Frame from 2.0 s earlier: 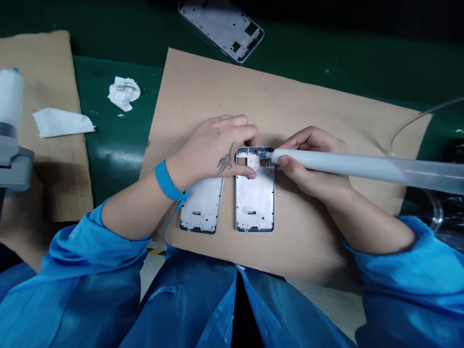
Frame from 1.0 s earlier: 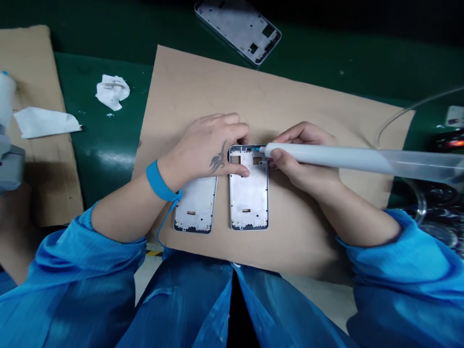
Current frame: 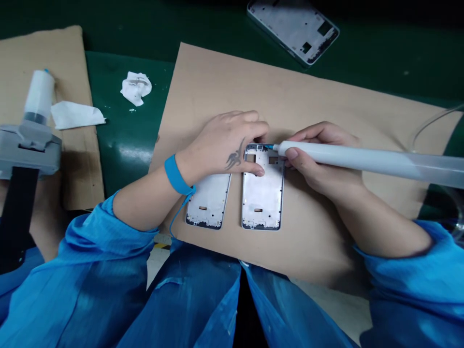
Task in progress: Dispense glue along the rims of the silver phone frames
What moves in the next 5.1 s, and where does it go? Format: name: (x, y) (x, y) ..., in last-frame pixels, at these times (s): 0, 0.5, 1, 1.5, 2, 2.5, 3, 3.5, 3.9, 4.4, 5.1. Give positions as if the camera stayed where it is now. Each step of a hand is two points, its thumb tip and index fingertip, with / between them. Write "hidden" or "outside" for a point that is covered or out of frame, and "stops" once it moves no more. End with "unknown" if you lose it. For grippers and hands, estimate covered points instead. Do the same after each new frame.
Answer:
white glue syringe with hose: (373, 160) (374, 159) (350, 210) (398, 132) outside (392, 61) (342, 200) (310, 177) (441, 175) (403, 173) (386, 171)
silver phone frame: (262, 188) (262, 188) (271, 191) (387, 98) outside outside outside outside outside hidden hidden
silver phone frame: (210, 190) (210, 190) (210, 190) (216, 187) (214, 186) (226, 168) (218, 158) (229, 181) stops
silver phone frame: (293, 28) (293, 28) (293, 28) (293, 28) (293, 28) (389, 24) (285, 185) (272, 185) (269, 181) stops
left hand: (270, 175)/(259, 149) (267, 177)/(260, 149) (250, 129)/(241, 130) (236, 172)/(239, 137) (231, 168)/(238, 136) (237, 146)/(244, 122) (231, 135)/(240, 109) (244, 157)/(247, 129) (269, 172)/(262, 136) (269, 175)/(268, 145) (272, 173)/(269, 143)
right hand: (277, 150)/(289, 147) (283, 148)/(296, 146) (285, 188)/(284, 153) (387, 105)/(428, 75) outside (352, 65)/(424, 5) (308, 178)/(318, 146) (275, 155)/(281, 128) (339, 142)/(318, 115) (293, 152)/(300, 145) (282, 155)/(295, 144)

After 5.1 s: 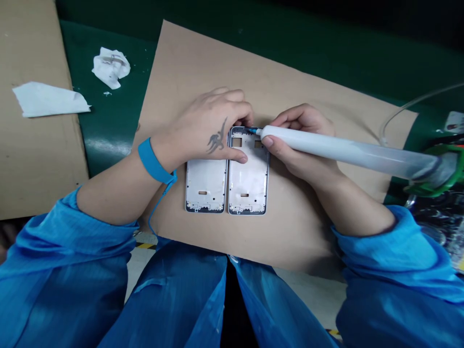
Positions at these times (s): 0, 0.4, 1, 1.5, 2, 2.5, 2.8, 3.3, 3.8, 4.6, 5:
white glue syringe with hose: (352, 152) (351, 151) (355, 150) (357, 147) (358, 146) (363, 144) (361, 144) (357, 143) (351, 148) (328, 186) (363, 114)
silver phone frame: (206, 173) (206, 173) (206, 173) (206, 173) (206, 173) (206, 173) (206, 173) (206, 173) (206, 173) (205, 170) (222, 161)
left hand: (251, 162)/(248, 133) (249, 160)/(249, 133) (250, 157)/(250, 135) (247, 158)/(248, 133) (248, 159)/(251, 133) (251, 160)/(251, 135) (250, 159)/(256, 135) (251, 158)/(253, 135) (251, 159)/(250, 133) (220, 143)/(209, 105) (234, 143)/(231, 110)
right hand: (259, 142)/(271, 131) (259, 139)/(271, 132) (254, 144)/(272, 134) (258, 142)/(275, 133) (260, 138)/(279, 133) (259, 137)/(280, 132) (262, 135)/(279, 131) (261, 134)/(280, 130) (257, 141)/(275, 131) (262, 166)/(262, 131) (351, 62)/(390, 26)

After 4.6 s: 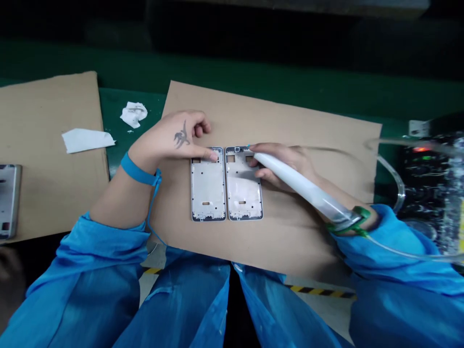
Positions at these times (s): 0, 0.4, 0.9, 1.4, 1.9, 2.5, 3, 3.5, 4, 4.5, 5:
white glue syringe with hose: (304, 189) (329, 133) (322, 153) (308, 165) (304, 165) (307, 163) (313, 161) (317, 160) (318, 159) (312, 158) (305, 161)
silver phone frame: (207, 184) (221, 175) (233, 189) stops
silver phone frame: (244, 183) (345, 59) stops
left hand: (218, 162)/(208, 136) (229, 161)/(225, 138) (235, 181)/(231, 153) (242, 180)/(231, 154) (237, 180)/(231, 153) (238, 179)/(231, 154) (242, 181)/(231, 154) (244, 182)/(231, 154) (242, 183)/(231, 155) (238, 180)/(229, 154) (238, 179)/(231, 153)
right hand: (252, 178)/(249, 151) (307, 100)/(329, 76) (251, 147)/(260, 145) (234, 162)/(247, 151) (235, 162)/(246, 152) (235, 163)/(247, 154) (236, 163)/(249, 154) (239, 161)/(251, 155) (237, 162)/(253, 154) (238, 157)/(251, 151) (233, 163)/(247, 151)

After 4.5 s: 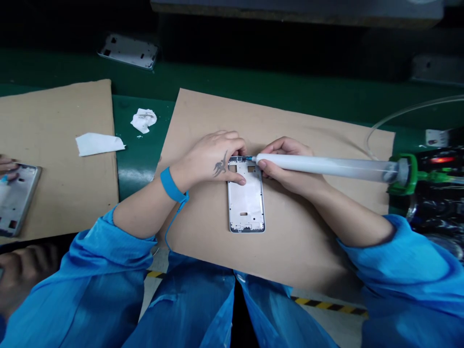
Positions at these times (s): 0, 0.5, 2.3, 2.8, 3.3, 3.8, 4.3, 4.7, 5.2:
white glue syringe with hose: (330, 166) (323, 169) hidden hidden (288, 158) (235, 96) (252, 87) (275, 181) (347, 163)
silver phone frame: (245, 194) (245, 194) hidden hidden (385, 106) stops
silver phone frame: (128, 50) (128, 50) (128, 50) (128, 50) (128, 50) (128, 50) (216, 51) (242, 153) (225, 190)
left hand: (249, 185)/(241, 159) (250, 184)/(242, 159) (229, 146)/(222, 121) (219, 180)/(229, 158) (236, 149)/(229, 129) (242, 156)/(238, 131) (233, 146)/(233, 122) (231, 142)/(221, 114) (236, 178)/(232, 148)

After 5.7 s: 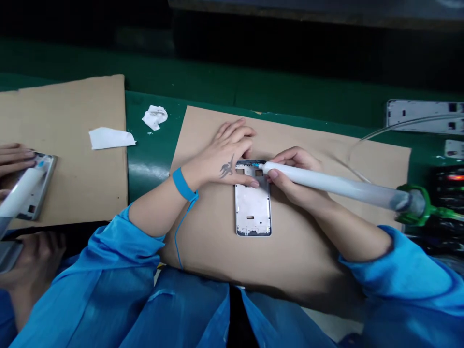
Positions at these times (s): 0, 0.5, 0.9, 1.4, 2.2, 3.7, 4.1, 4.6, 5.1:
right hand: (264, 170)/(271, 165) (260, 173)/(269, 165) (258, 173)/(268, 164) (258, 174)/(269, 166) (256, 176)/(270, 168) (259, 174)/(274, 168) stops

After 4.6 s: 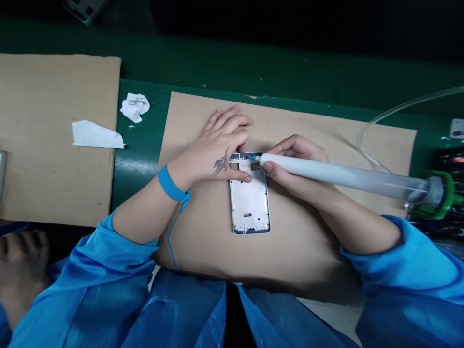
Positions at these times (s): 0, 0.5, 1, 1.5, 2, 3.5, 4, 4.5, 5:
white glue syringe with hose: (348, 177) (347, 177) (343, 178) (375, 173) (323, 171) (214, 69) (312, 66) (265, 186) (262, 175)
silver phone frame: (249, 193) (249, 193) (249, 193) (249, 193) (300, 84) hidden hidden hidden hidden
silver phone frame: (85, 8) (85, 8) (85, 8) (85, 8) (85, 8) (172, 15) (275, 34) (254, 177) (301, 205)
left hand: (254, 185)/(240, 156) (254, 185)/(240, 156) (255, 185)/(241, 156) (257, 177)/(242, 149) (221, 126)/(216, 99) (244, 160)/(240, 126) (232, 145)/(229, 112) (235, 136)/(222, 83) (243, 168)/(223, 152)
right hand: (254, 167)/(270, 158) (254, 166)/(269, 157) (252, 169)/(267, 157) (286, 157)/(283, 152) (279, 148)/(278, 118) (204, 62)/(220, 27) (275, 58)/(315, 34) (257, 172)/(261, 147) (259, 155)/(254, 138)

